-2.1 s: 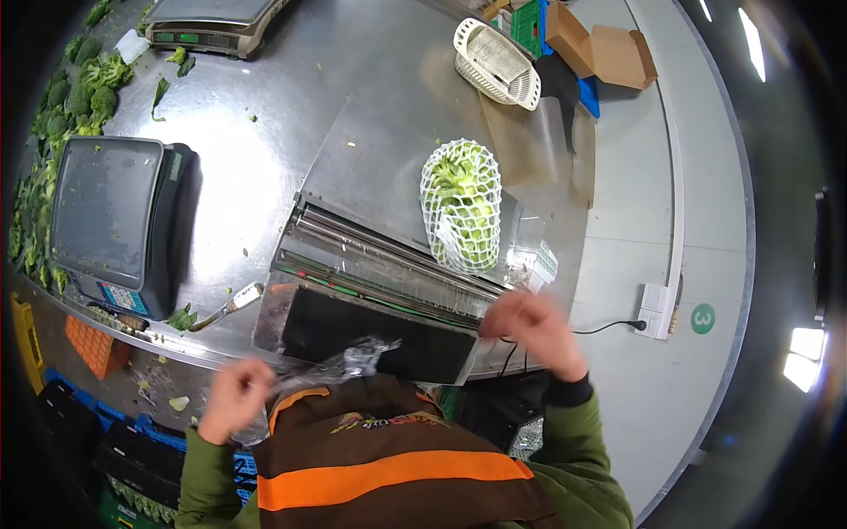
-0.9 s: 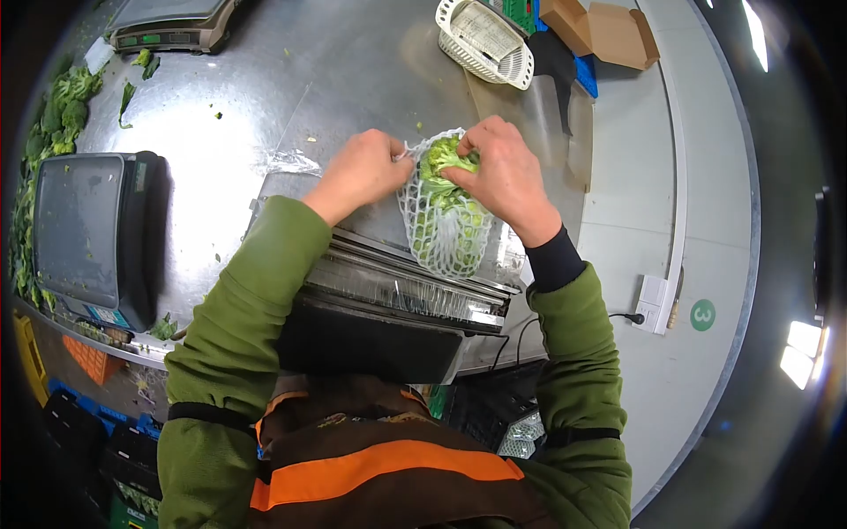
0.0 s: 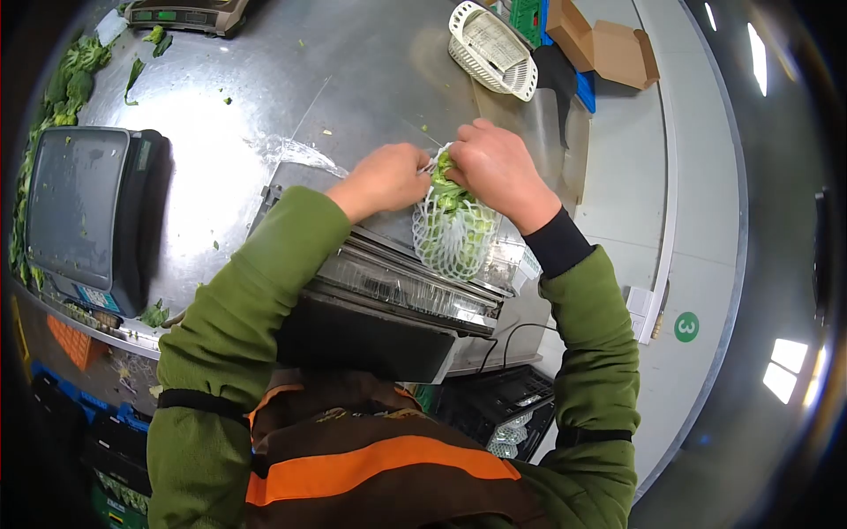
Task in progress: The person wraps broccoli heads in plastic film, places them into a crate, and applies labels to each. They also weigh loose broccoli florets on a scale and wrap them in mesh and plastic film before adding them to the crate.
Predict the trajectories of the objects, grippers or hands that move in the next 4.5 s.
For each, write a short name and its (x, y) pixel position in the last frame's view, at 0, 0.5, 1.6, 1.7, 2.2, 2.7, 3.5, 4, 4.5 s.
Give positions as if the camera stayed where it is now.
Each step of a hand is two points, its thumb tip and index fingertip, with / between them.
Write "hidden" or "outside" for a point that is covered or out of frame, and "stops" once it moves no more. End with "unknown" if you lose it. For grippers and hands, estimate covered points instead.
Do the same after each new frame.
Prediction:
white foam mesh sleeve: (455, 227) (456, 229) (458, 224) (457, 226) (460, 226) (458, 229) (459, 235) (465, 245) (450, 229)
broccoli head: (450, 183) (461, 181) (470, 177) (470, 177) (471, 181) (474, 184) (473, 183) (483, 189) (460, 170)
small broccoli leaf scrap: hidden hidden (586, 92) (551, 43) hidden hidden hidden hidden hidden
left hand: (424, 175)/(425, 170) (439, 168)/(437, 165) (438, 175)/(434, 169) (436, 174)/(433, 174) (435, 156)/(432, 153) (445, 165)/(435, 161) (432, 166)/(427, 127) (452, 170)/(443, 156) (424, 164)/(425, 145)
right hand: (460, 166)/(468, 163) (472, 169)/(482, 164) (550, 103)/(551, 100) (510, 83)/(511, 72) (479, 177)/(492, 168) (494, 181)/(500, 171) (493, 187)/(498, 171) (504, 189)/(512, 171) (485, 175)/(487, 154)

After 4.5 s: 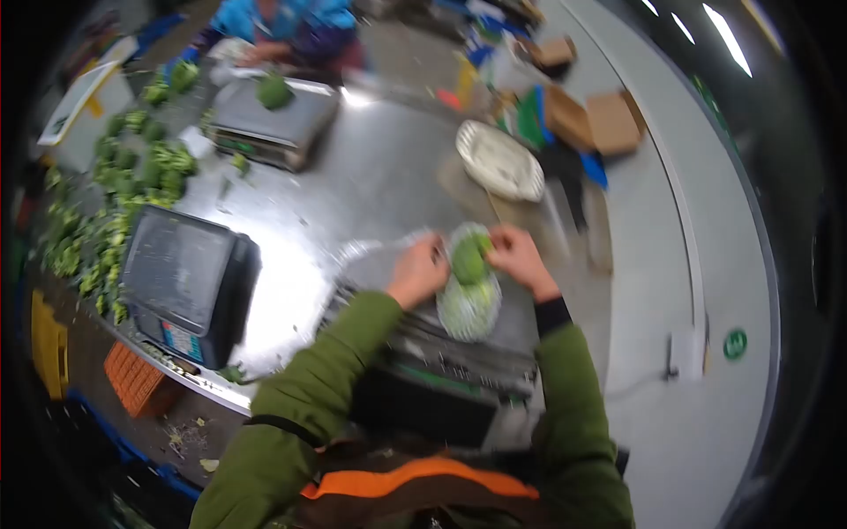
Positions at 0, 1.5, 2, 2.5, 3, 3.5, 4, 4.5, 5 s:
white foam mesh sleeve: (468, 302) (462, 297) (465, 294) (488, 309) (176, 247) (157, 249) stops
broccoli head: (470, 258) (458, 257) (499, 271) (524, 345) (342, 376) (176, 319) (167, 357) (129, 313) (115, 273)
broccoli head: (467, 311) (465, 304) (467, 302) (481, 314) (178, 251) (167, 250) stops
small broccoli floret: hidden (473, 241) (520, 239) (446, 296) (354, 360) (161, 321) (135, 372) (68, 350) (71, 255)
left hand: (443, 257)/(443, 244) (448, 266)/(446, 243) (461, 278)/(455, 263) (486, 319)/(480, 275) (180, 247)/(173, 236) (119, 356)/(105, 298) (111, 364)/(125, 348) (69, 324)/(88, 306) (63, 270)/(74, 259)
right hand: (487, 257)/(488, 243) (472, 250)/(473, 239) (529, 251)/(528, 238) (562, 330)/(544, 318) (333, 385)/(335, 360) (137, 344)/(142, 325) (116, 392)/(120, 377) (43, 342)/(41, 340) (67, 248)/(64, 242)

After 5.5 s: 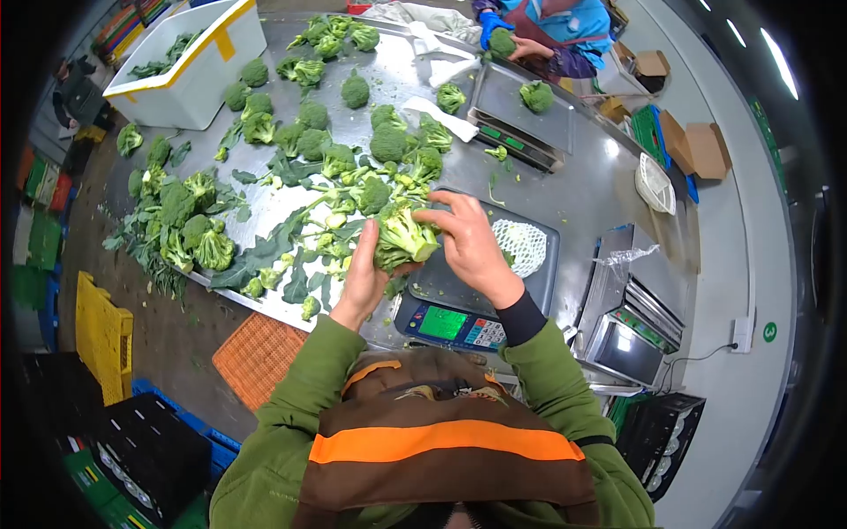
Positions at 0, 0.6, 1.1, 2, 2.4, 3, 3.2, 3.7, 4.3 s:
white foam mesh sleeve: (520, 247) (520, 247) (520, 247) (529, 252) (523, 236) (497, 259) (490, 259) (501, 280) (506, 275)
broccoli head: (404, 234) (334, 236) (214, 250) stops
broccoli head: (521, 249) (521, 249) (521, 249) (525, 266) (507, 268) (488, 265) (483, 262) (484, 293) (487, 304)
left hand: (366, 221)/(405, 218) (302, 215)/(337, 217) (190, 180)/(209, 169) (542, 240)/(535, 239) (541, 237)/(530, 228) (480, 234)/(480, 237) (475, 216)/(473, 224) (489, 276)/(477, 253) (482, 288)/(476, 258)
right hand: (450, 221)/(430, 207) (514, 273)/(509, 262) (570, 256)/(569, 245) (555, 269)/(566, 256) (515, 262)/(528, 244) (530, 245)/(528, 225) (506, 268)/(514, 254) (530, 273)/(526, 257) (537, 260)/(533, 250)

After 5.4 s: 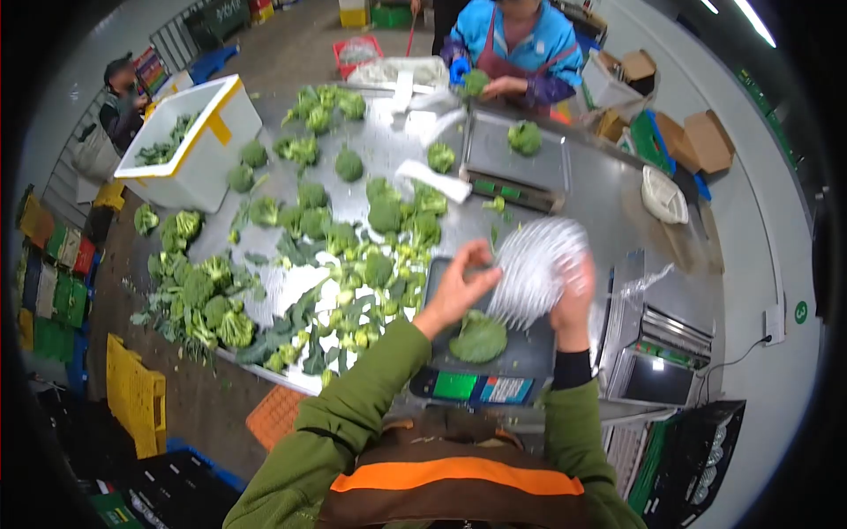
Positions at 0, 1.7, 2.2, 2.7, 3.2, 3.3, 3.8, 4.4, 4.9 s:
white foam mesh sleeve: (539, 270) hidden hidden hidden hidden hidden hidden hidden (577, 312)
broccoli head: (300, 151) hidden (331, 155) stops
broccoli head: (262, 212) (262, 212) (262, 212) (267, 220) (274, 230) (275, 229) (274, 226) (297, 229) (297, 229)

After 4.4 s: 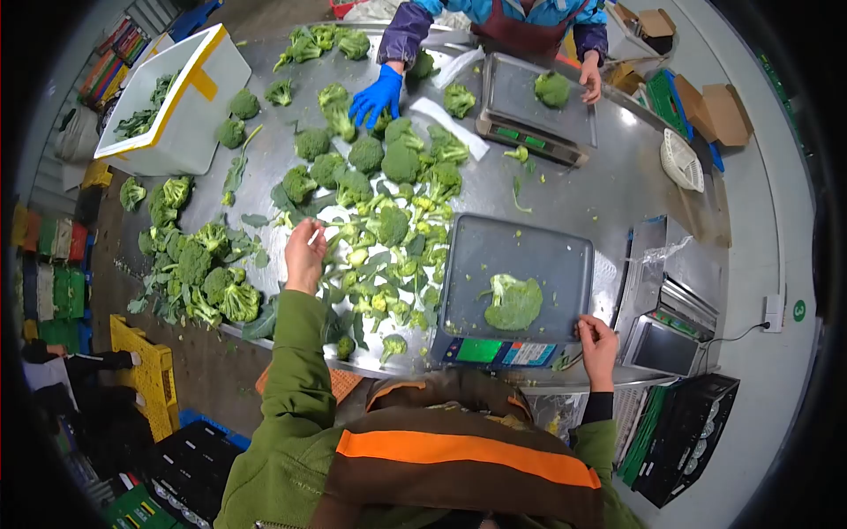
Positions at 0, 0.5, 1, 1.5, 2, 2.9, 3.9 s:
broccoli head: (512, 302) (512, 302) (525, 285) (530, 279) (530, 279) (536, 285) (537, 285)
broccoli head: (341, 122) (341, 122) (341, 122) (341, 122) (351, 115) (499, 277) (495, 277)
left hand: (305, 218)/(309, 218) (328, 257)/(326, 253) (349, 264)/(350, 264) (394, 185)/(383, 176) (351, 120)/(338, 101) (497, 271)/(486, 252) (403, 285)/(395, 273)
right hand: (582, 324)/(582, 318) (548, 310)/(567, 291) (537, 309)/(550, 285) (567, 312)/(575, 277) (583, 304)/(592, 286) (536, 303)/(549, 269) (606, 320)/(616, 308)

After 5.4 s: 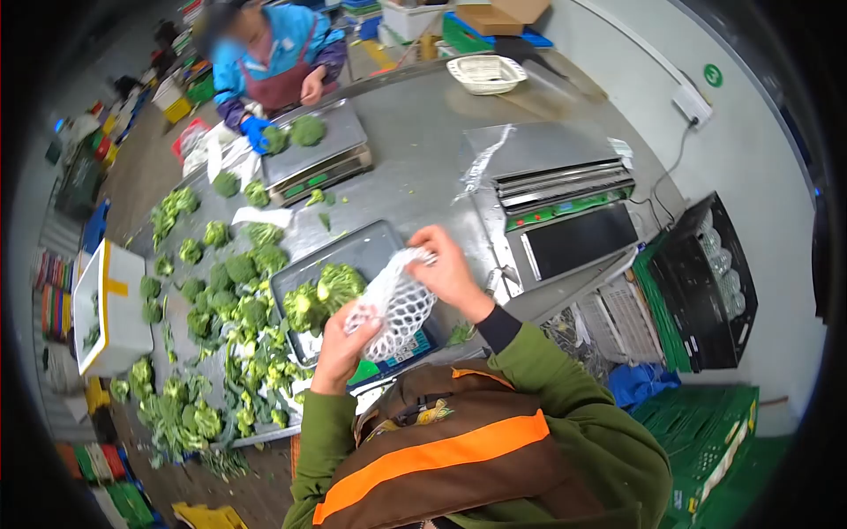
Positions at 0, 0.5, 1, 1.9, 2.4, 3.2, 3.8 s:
white foam mesh sleeve: (393, 307) (336, 341) (354, 299) (345, 288) (356, 271) (360, 265) (335, 292)
clear plastic film scrap: (483, 161) (471, 153) (371, 198) stops
left hand: (376, 321)/(371, 303) (307, 344)/(305, 330) (331, 296)/(316, 274) (338, 293)/(326, 282) (386, 299)/(372, 292) (337, 306)/(331, 275) (283, 289)/(293, 288)
right hand: (406, 266)/(413, 245) (415, 178)/(438, 166) (385, 300)/(382, 281) (354, 322)/(339, 299) (390, 300)/(384, 292) (385, 282)/(366, 262) (345, 258)/(349, 268)

